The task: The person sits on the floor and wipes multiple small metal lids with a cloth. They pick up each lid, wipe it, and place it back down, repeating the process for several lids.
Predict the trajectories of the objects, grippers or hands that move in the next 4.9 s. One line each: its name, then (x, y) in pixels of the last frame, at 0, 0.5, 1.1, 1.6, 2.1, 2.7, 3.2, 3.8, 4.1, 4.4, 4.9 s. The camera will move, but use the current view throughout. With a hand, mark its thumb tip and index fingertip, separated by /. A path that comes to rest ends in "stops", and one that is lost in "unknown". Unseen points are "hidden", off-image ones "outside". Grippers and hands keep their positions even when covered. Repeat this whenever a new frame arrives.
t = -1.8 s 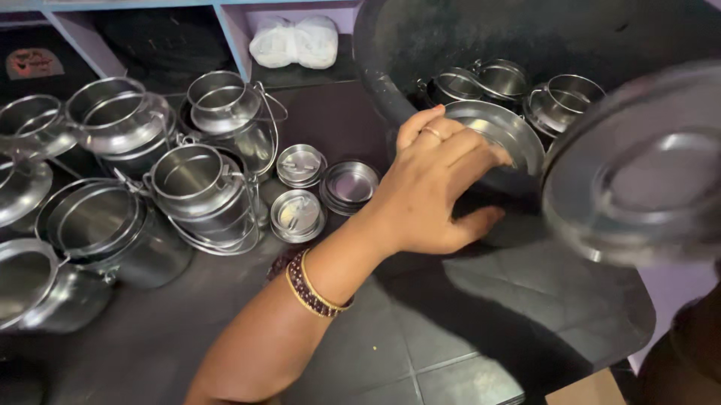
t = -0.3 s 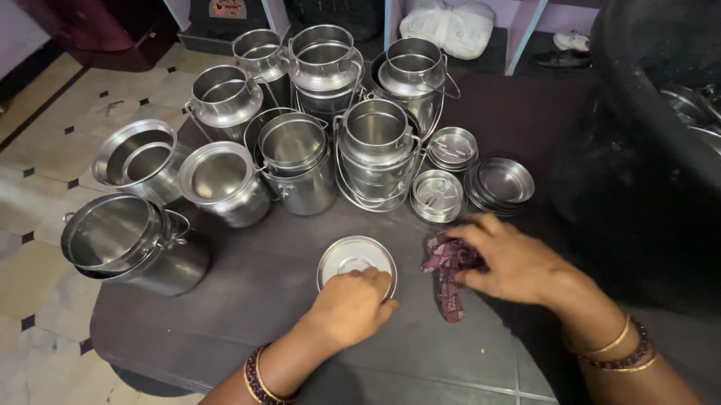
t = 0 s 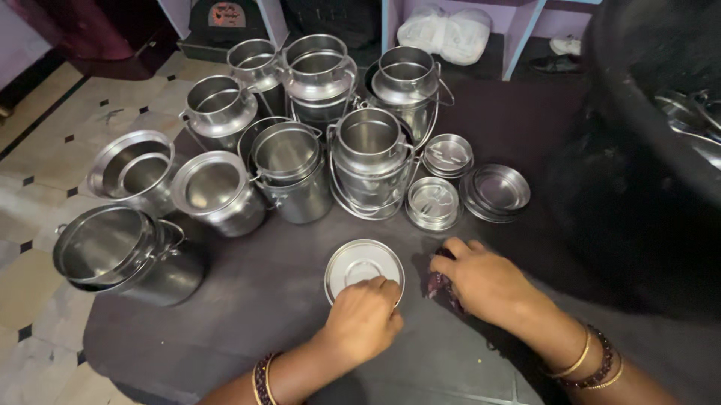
maroon patterned cloth: (444, 281) (473, 248) (430, 206) (397, 251) (415, 264) (412, 240) (399, 280) (458, 245) (487, 228) (510, 214) hidden
flat round steel lid: (364, 275) (383, 254) (418, 265) (381, 237) (395, 236) (382, 253) (391, 239) (386, 223) (405, 249) (412, 251) (428, 217)
flat round steel lid: hidden (363, 283) (363, 283) (363, 283) (363, 283) (363, 283) (363, 283) (363, 283) (363, 283) (363, 283) (379, 278)
stack of small steel lids with handles: (433, 202) (433, 202) (433, 202) (433, 202) (433, 202) (433, 202) (433, 202) (433, 202) (428, 199) (435, 202) (441, 222)
left hand: (393, 313)/(388, 303) (387, 280)/(382, 271) (383, 245)/(418, 248) (327, 221)/(361, 220) (348, 237)/(398, 240) (360, 251)/(409, 230) (352, 243)/(411, 218) (354, 227)/(362, 208) (388, 248)/(381, 228) (385, 251)/(376, 236) (392, 260)/(378, 264)
right hand: (457, 289)/(433, 271) (488, 246)/(459, 217) (419, 256)/(409, 214) (400, 305)/(380, 282) (414, 293)/(409, 277) (424, 276)/(411, 252) (416, 332)/(411, 333) (475, 229)/(479, 226) (443, 242)/(443, 230) (457, 241)/(450, 235) (465, 260)/(459, 255)

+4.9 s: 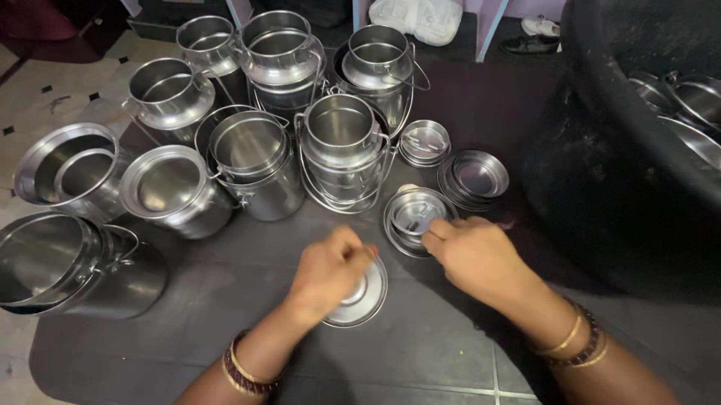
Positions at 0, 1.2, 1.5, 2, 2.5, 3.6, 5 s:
maroon patterned cloth: hidden (458, 215) (379, 266) (405, 221) (398, 227) (384, 266) (365, 272)
flat round steel lid: (353, 289) (375, 288) (376, 263) (379, 273) (364, 268) (347, 256) (388, 272)
stack of small steel lids with handles: (418, 216) (405, 199) stops
left hand: (369, 255)/(355, 260) (399, 326)/(394, 321) (334, 232)/(354, 228) (343, 238)/(378, 238) (328, 234)/(360, 236) (299, 257)/(356, 200) (341, 241)/(394, 244)
right hand: (443, 253)/(437, 248) (479, 205)/(458, 175) (392, 286)/(379, 261) (378, 276)/(375, 235) (387, 274)/(381, 243) (382, 310)/(368, 296) (388, 299)/(367, 287)

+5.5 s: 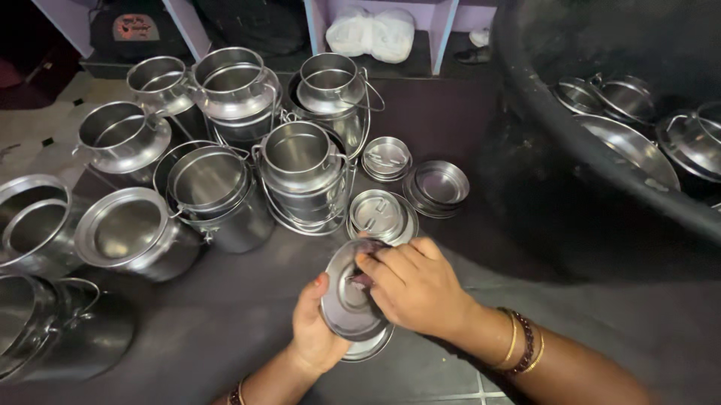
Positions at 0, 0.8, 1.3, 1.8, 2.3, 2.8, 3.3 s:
maroon patterned cloth: (365, 270) (346, 299) (422, 237) (350, 256) (382, 275) (422, 275) (410, 253)
flat round steel lid: (358, 289) (337, 275) (396, 286) (358, 258) (380, 289) (395, 306) (358, 263)
left hand: (320, 277)/(361, 257) (289, 265)/(337, 239) (388, 310)/(380, 295) (295, 258)/(351, 250) (391, 353)/(398, 316) (404, 367)/(404, 335) (362, 300)/(353, 266)
right hand: (373, 283)/(361, 258) (342, 361)/(324, 331) (406, 224)/(424, 222) (344, 316)/(325, 288) (365, 364)/(345, 338) (398, 270)/(391, 233) (384, 251)/(389, 217)

